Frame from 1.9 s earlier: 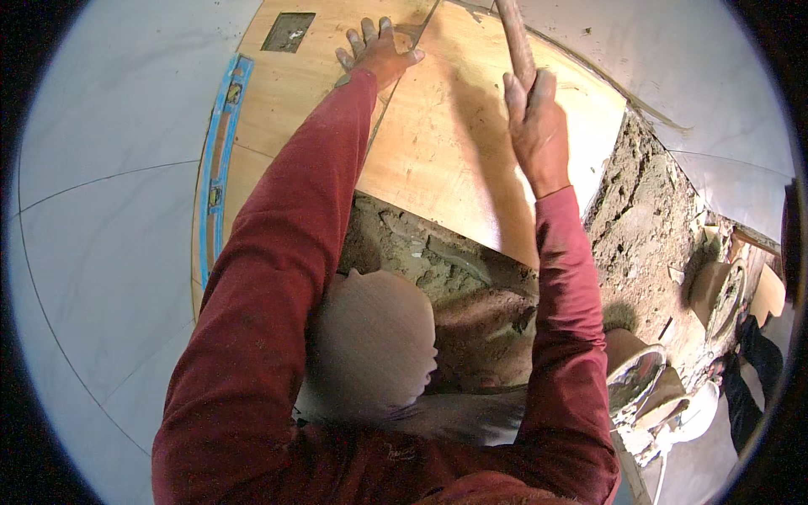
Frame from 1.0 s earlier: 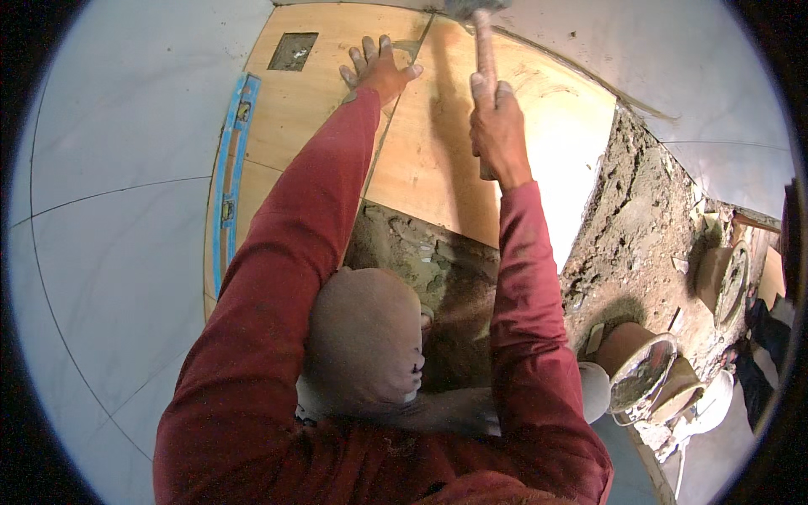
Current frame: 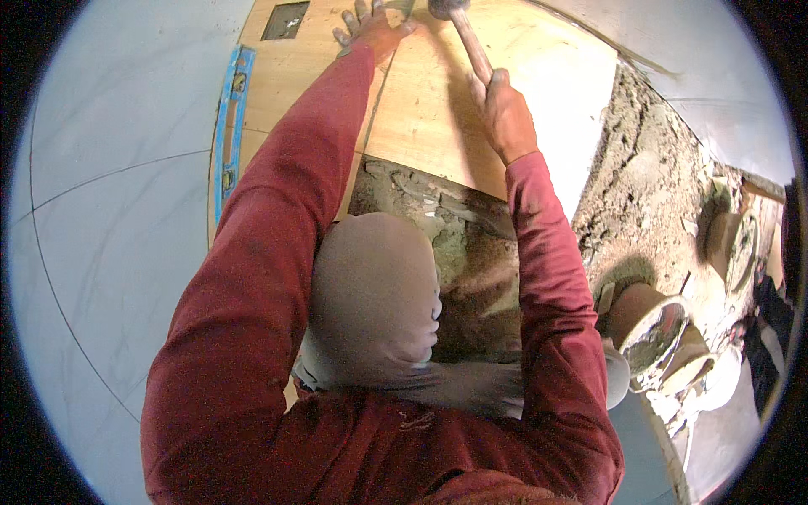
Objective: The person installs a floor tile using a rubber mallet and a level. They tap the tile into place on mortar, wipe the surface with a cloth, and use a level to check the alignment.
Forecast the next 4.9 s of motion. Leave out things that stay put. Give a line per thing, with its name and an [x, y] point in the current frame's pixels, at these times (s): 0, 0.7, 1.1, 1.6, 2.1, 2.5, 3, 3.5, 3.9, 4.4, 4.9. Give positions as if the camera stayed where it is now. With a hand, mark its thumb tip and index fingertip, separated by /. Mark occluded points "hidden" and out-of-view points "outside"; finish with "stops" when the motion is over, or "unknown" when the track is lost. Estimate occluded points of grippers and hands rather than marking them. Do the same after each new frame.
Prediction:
rubber mallet with wooden handle: [472, 48] [555, 79] [568, 75] [578, 125] [559, 153] [594, 144] [566, 114] [692, 131] [616, 97] [620, 86] [559, 352]
left hand: [416, 29]/outside [471, 96]/[464, 53] [463, 95]/[460, 42] [463, 88]/[458, 48] [472, 101]/[465, 64] [478, 96]/[470, 52] [497, 102]/[485, 62] [481, 101]/[466, 66] [477, 102]/[461, 68] [488, 105]/[475, 66] [490, 103]/[477, 65]
right hand: [475, 82]/[492, 94] [537, 117]/[548, 107] [537, 126]/[549, 115] [543, 158]/[554, 150] [531, 183]/[546, 189] [573, 177]/[577, 178] [555, 147]/[570, 137] [668, 107]/[669, 103] [593, 92]/[593, 82] [605, 84]/[605, 72] [561, 347]/[560, 331]

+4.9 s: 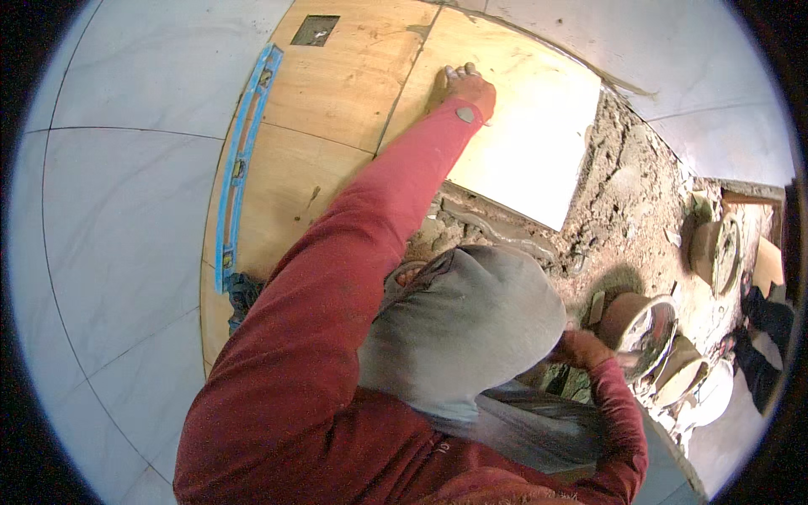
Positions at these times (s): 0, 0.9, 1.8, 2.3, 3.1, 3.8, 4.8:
rubber mallet with wooden handle: [555, 352] hidden [587, 295] stops
blue cloth rag: [244, 298] [259, 310] [377, 19] [365, 27] [321, 171] [399, 22] [618, 113]
left hand: [486, 122]/[476, 89] [234, 261]/[228, 255] [374, 19]/outside [432, 24]/outside [319, 209]/[322, 177] [439, 28]/[411, 25] [644, 123]/[632, 121]
right hand: [554, 356]/[551, 341] [485, 106]/[496, 82] [480, 107]/[492, 84] [480, 109]/[493, 86] [483, 107]/[495, 86] [488, 110]/[501, 88] [461, 106]/[476, 84]

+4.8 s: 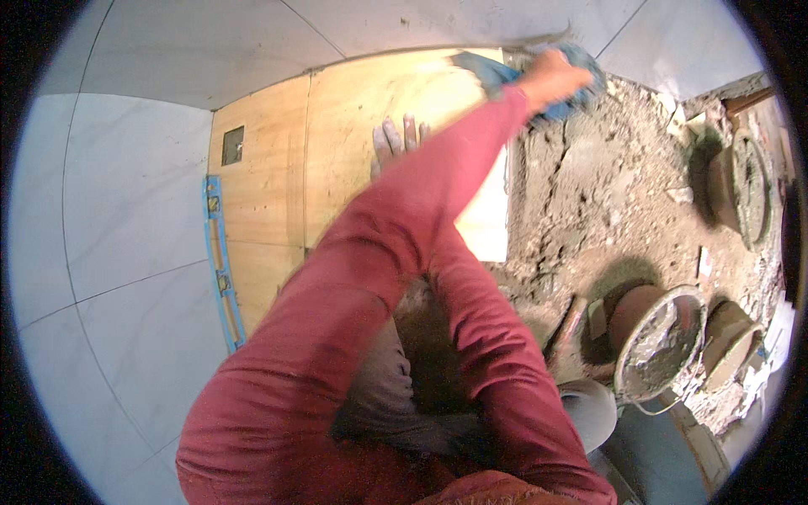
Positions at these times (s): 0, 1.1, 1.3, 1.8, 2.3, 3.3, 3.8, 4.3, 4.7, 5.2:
blue cloth rag: [555, 81] [272, 127] [276, 128] [297, 121] [384, 83] [315, 86] [476, 74] [542, 212] [437, 59] [327, 83]
left hand: [587, 78]/[573, 84] [335, 73]/[319, 75] [346, 78]/[333, 78] [395, 71]/[386, 74] [542, 77]/[530, 74] [333, 78]/[313, 76] [502, 88]/[496, 62] [560, 232]/[555, 215] [397, 54]/[409, 69] [347, 83]/[331, 65]
right hand: [377, 160]/[384, 130] [387, 155]/[392, 124] [388, 154]/[394, 124] [385, 155]/[391, 123] [381, 158]/[387, 125] [379, 161]/[384, 129] [387, 161]/[391, 127] [385, 156]/[391, 123] [393, 157]/[400, 127] [397, 155]/[400, 124]

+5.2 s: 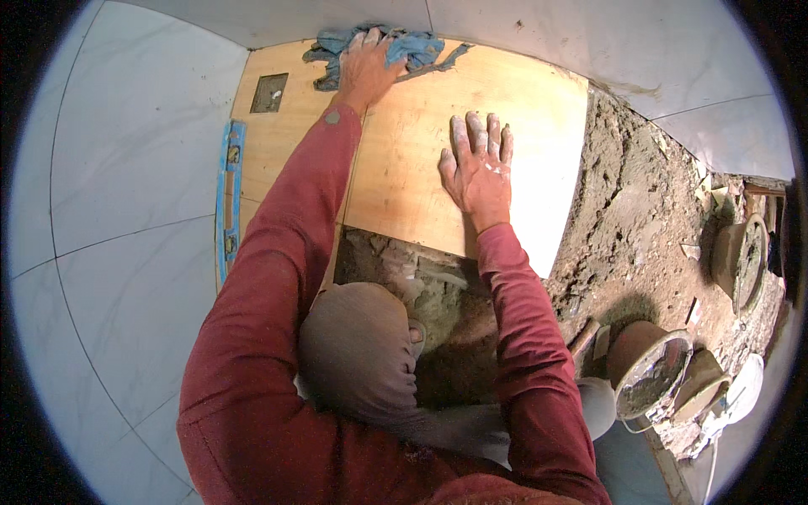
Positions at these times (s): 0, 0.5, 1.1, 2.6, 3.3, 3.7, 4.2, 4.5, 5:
blue cloth rag: [379, 53] [353, 137] [256, 250] [319, 99] [420, 63] [276, 141] [269, 162] [272, 236] [270, 209]
left hand: [403, 58]/[387, 34] [352, 170]/[356, 141] [232, 250]/[234, 249] [281, 236]/[276, 216] [282, 237]/[275, 215] [282, 239]/[274, 216] [258, 246]/[245, 229] [240, 247]/[234, 226] [309, 219]/[286, 200]
right hand: [452, 150]/[461, 119] [448, 147]/[459, 115] [450, 148]/[461, 115] [337, 128]/[337, 98] [408, 79]/[443, 53] [281, 138]/[277, 113] [273, 179]/[258, 156] [266, 229]/[253, 208] [519, 145]/[508, 123]

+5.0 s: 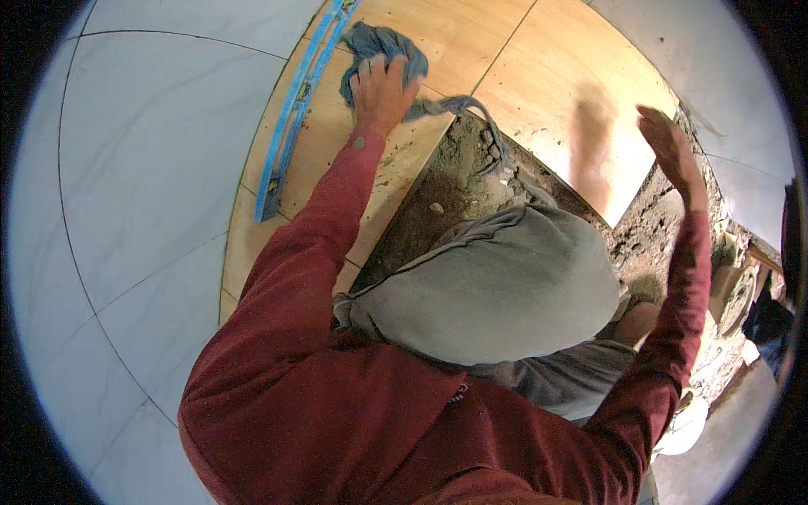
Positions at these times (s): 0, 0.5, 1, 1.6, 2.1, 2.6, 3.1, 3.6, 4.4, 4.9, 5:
rubber mallet with wooden handle: [613, 301] [613, 301] [613, 301] [613, 301] [615, 301] [636, 258] [596, 124] [581, 62] [565, 86] [547, 56] [556, 81]
blue cloth rag: [383, 66] [294, 185] [467, 1] [327, 123] [331, 142] stops
left hand: [420, 93]/[405, 65] [285, 166]/[279, 146] [523, 13]/[514, 5] [350, 145]/[349, 131] [533, 68]/[521, 37] [502, 45]/[483, 20] [503, 49]/[487, 27] unknown
right hand: [645, 124]/[639, 105] [658, 269]/[661, 247] [588, 370]/[592, 360] [572, 361]/[577, 354] [568, 346]/[574, 337] [626, 268]/[630, 249] [598, 128]/[596, 104] [570, 86]/[577, 99] [566, 101]/[569, 111] [553, 101]/[556, 111] [555, 115]/[557, 123]

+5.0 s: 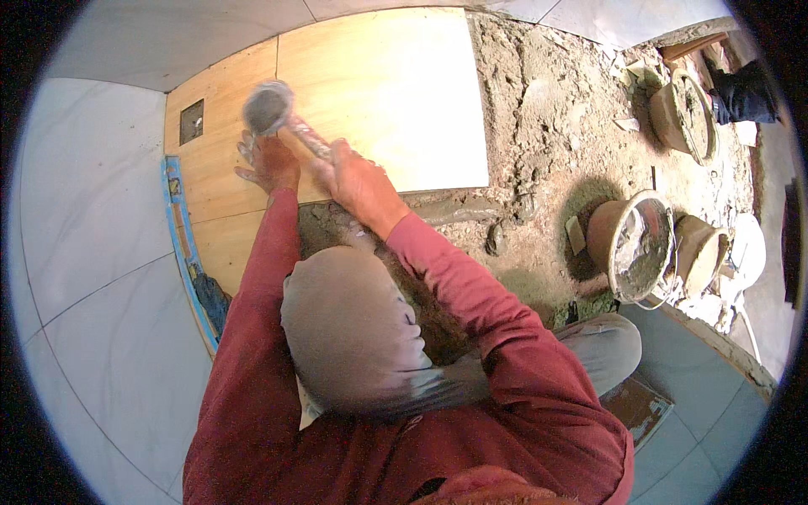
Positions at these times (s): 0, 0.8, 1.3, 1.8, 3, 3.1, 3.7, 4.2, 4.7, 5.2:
rubber mallet with wooden handle: [303, 133] [406, 70] [346, 66] [534, 287] [588, 223] [575, 205] [576, 182] [583, 182] [592, 192] [619, 236]
blue spirit level: [186, 256] [186, 256] [186, 256] [188, 274] [214, 72] [217, 68] [450, 10] [416, 6] [401, 7] [283, 51]
left hand: [274, 140]/[257, 131] [344, 117]/[320, 96] [340, 117]/[320, 95] [217, 282]/[200, 280] [294, 22]/[297, 18] [301, 18]/[305, 12] [249, 48]/[252, 33] [263, 50]/[261, 33] [259, 42]/[261, 34] [275, 42]/[271, 30]
right hand: [318, 164]/[338, 160] [406, 117]/[416, 113] [362, 90]/[378, 93] [583, 291]/[574, 289] [630, 299]/[618, 286] [627, 296]/[614, 286] [630, 276]/[627, 268] [637, 263]/[634, 254] [638, 268]/[631, 259] [651, 307]/[641, 293]

